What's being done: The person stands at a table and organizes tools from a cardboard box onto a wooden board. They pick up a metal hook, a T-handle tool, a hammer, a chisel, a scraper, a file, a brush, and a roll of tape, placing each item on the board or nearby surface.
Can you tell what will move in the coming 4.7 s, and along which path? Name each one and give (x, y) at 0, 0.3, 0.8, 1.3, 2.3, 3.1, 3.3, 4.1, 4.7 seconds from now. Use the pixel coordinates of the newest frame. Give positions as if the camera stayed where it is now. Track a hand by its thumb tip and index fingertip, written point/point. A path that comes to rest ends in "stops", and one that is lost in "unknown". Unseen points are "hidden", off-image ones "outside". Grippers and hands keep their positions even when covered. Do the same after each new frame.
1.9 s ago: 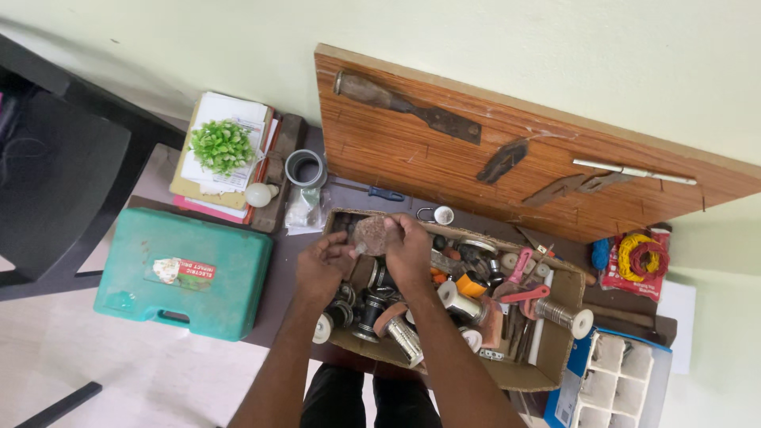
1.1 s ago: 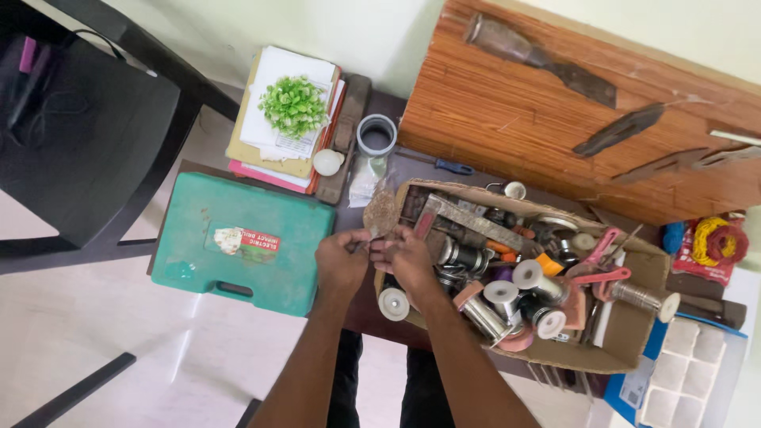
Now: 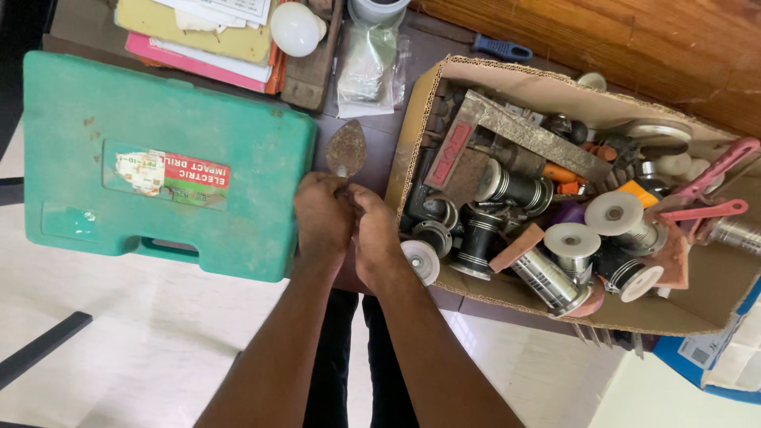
small rusty trowel with blue handle: (345, 163) (348, 168) (352, 179) stops
metal try square with red-marked stock: (505, 125) (505, 125) (505, 125) (505, 125) (505, 125) (502, 119) (524, 134) (744, 102) outside
left hand: (340, 191)/(345, 181) (343, 194)/(347, 186) (390, 206)/(393, 201) (481, 227)/(480, 216) (551, 159)/(546, 151) (493, 133)/(487, 120) (516, 125)/(479, 87) outside unknown
right hand: (361, 194)/(342, 186) (355, 203)/(339, 187) (412, 227)/(404, 211) (562, 269)/(555, 258) (620, 173)/(610, 162) (574, 150)/(581, 141) (605, 151)/(613, 146) outside unknown

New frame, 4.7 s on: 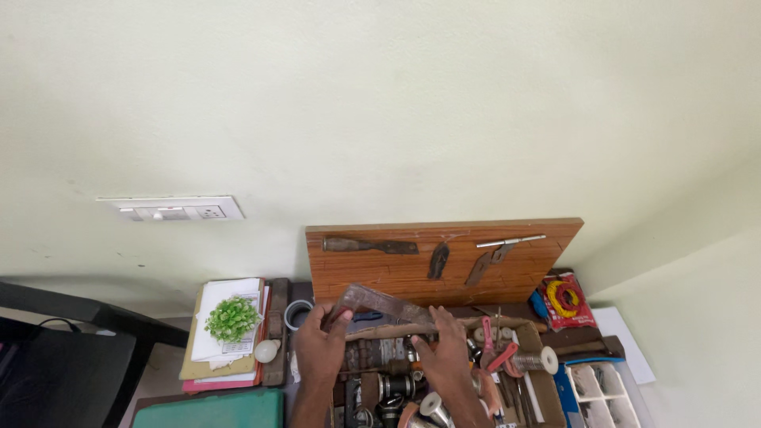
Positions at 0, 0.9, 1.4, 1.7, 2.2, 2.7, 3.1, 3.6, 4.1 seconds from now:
metal try square with red-marked stock: (378, 302) (374, 262) (375, 208) (367, 192) (355, 197) (357, 210) (340, 218) (345, 228) (350, 232)
left hand: (349, 313)/(341, 312) (379, 268)/(365, 257) (333, 215)/(326, 204) (323, 199)/(315, 186) (315, 203)/(307, 192) (319, 220)/(313, 207) (307, 231)/(297, 219) (311, 237)/(304, 228) (314, 239)/(308, 232)
right hand: (416, 340)/(434, 304) (392, 260)/(389, 252) (399, 206)/(399, 194) (391, 189)/(390, 180) (376, 192)/(376, 186) (378, 207)/(383, 200) (364, 214)/(362, 205) (368, 224)/(368, 218) (371, 230)/(371, 225)

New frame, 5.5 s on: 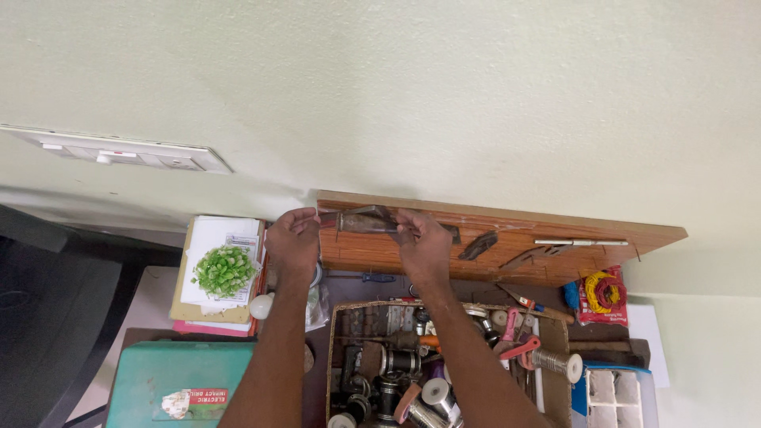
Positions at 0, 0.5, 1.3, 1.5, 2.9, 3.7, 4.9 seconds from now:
metal try square with red-marked stock: (373, 214) (382, 213) (388, 236) stops
left hand: (314, 220)/(313, 213) (320, 233)/(320, 227) (352, 285)/(352, 271) (361, 303)/(360, 288) (422, 359)/(420, 341) (486, 399)/(483, 385) (471, 327)/(469, 322)
right hand: (401, 228)/(401, 211) (419, 254)/(423, 238) (470, 308)/(468, 290) (489, 321)/(484, 302) (546, 427)/(538, 405) outside/(573, 424) (509, 331)/(514, 323)

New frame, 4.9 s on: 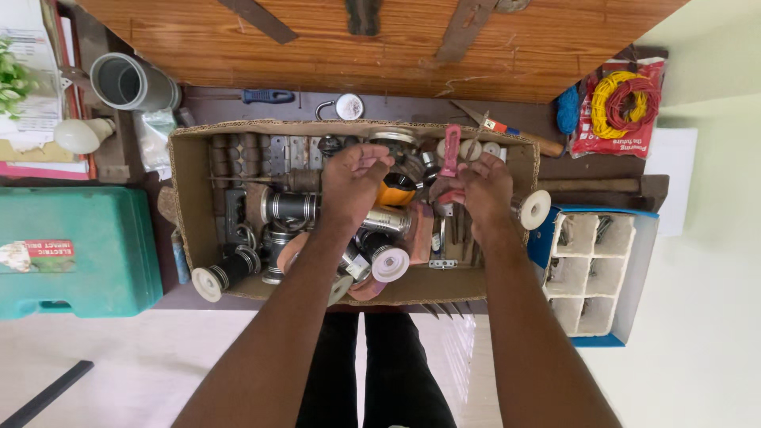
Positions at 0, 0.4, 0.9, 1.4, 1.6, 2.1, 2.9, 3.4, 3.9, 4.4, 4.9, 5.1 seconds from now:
thin rusty metal file: (474, 143) (478, 143) (456, 197) (403, 220) (306, 227) (65, 185) (18, 58) (135, 101) (173, 157) (137, 187) (143, 213) (160, 216)
left hand: (386, 162)/(386, 154) (401, 165)/(402, 154) (454, 226)/(460, 196) (420, 337)/(420, 283) (309, 380)/(322, 292) outside/(24, 221) outside (109, 119)/(106, 114) (122, 150)/(124, 135) (90, 226)/(83, 215) (118, 251)/(110, 245) (135, 245)/(129, 240)
right hand: (463, 167)/(476, 156) (464, 150)/(463, 149) (497, 196)/(486, 196) (589, 269)/(575, 255) (549, 283)/(536, 260) (313, 285)/(313, 270) (108, 110)/(117, 101) (219, 147)/(221, 142) (214, 149)/(222, 141) (144, 192)/(157, 186) (121, 245)/(132, 238) (131, 240)/(138, 235)

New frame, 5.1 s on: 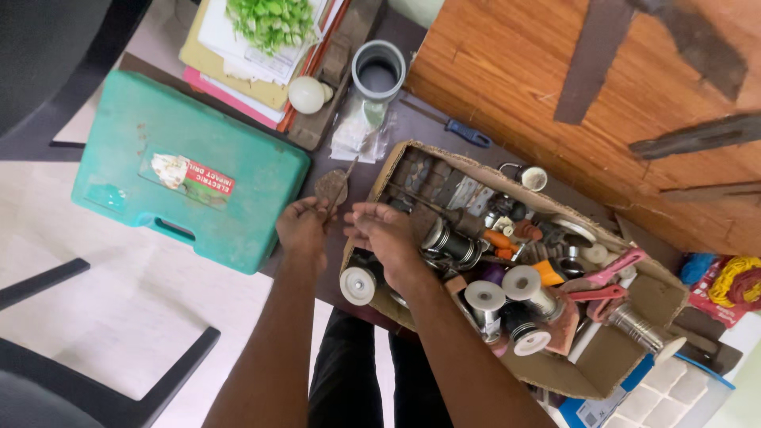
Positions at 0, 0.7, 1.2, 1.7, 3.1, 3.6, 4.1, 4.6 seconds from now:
scraper with pink handle: (604, 273) (604, 273) (604, 273) (604, 273) (604, 273) (608, 267) (697, 317) (760, 327)
left hand: (323, 209)/(316, 201) (318, 209)/(311, 204) (338, 201)/(337, 194) (449, 218)/(445, 208) (570, 289)/(565, 271) (581, 276)/(578, 258) (640, 296)/(635, 271) (719, 323)/(718, 313)
right hand: (359, 215)/(354, 209) (365, 201)/(358, 200) (405, 203)/(398, 201) (512, 256)/(504, 247) (596, 312)/(603, 311) (605, 278)/(615, 269) (722, 321)/(724, 316) outside

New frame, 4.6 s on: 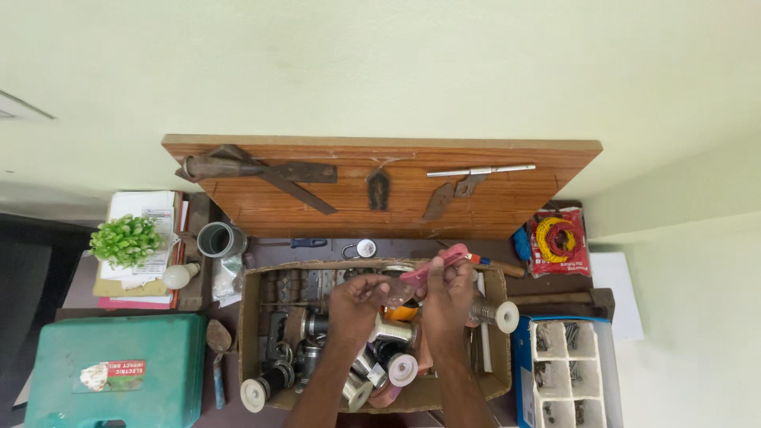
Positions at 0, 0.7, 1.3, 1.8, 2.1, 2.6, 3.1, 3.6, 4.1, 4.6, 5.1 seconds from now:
scraper with pink handle: (423, 273) (351, 235) (350, 209) (357, 201) (367, 200) stops
chrome cylindrical furniture leg on reddish wood block: (396, 332) (396, 332) (396, 332) (396, 332) (396, 332) (396, 332) (396, 332) (389, 324) (392, 323) (396, 323) (382, 316)
left hand: (388, 286)/(391, 280) (328, 245)/(325, 239) (323, 223)/(313, 202) (337, 212)/(337, 192) (340, 214)/(338, 197) (344, 226)/(342, 211) (349, 261)/(349, 250) (360, 305)/(360, 293) (375, 322)/(366, 302) (380, 327)/(366, 299) (369, 333)/(362, 296)
right hand: (438, 260)/(437, 257) (361, 217)/(363, 220) (364, 193)/(362, 199) (361, 190)/(367, 199) (366, 201)/(380, 198) (369, 222)/(374, 220) (379, 269)/(384, 264) (402, 314)/(405, 314) (413, 313)/(410, 315) (413, 332)/(421, 335) (410, 322)/(411, 319)

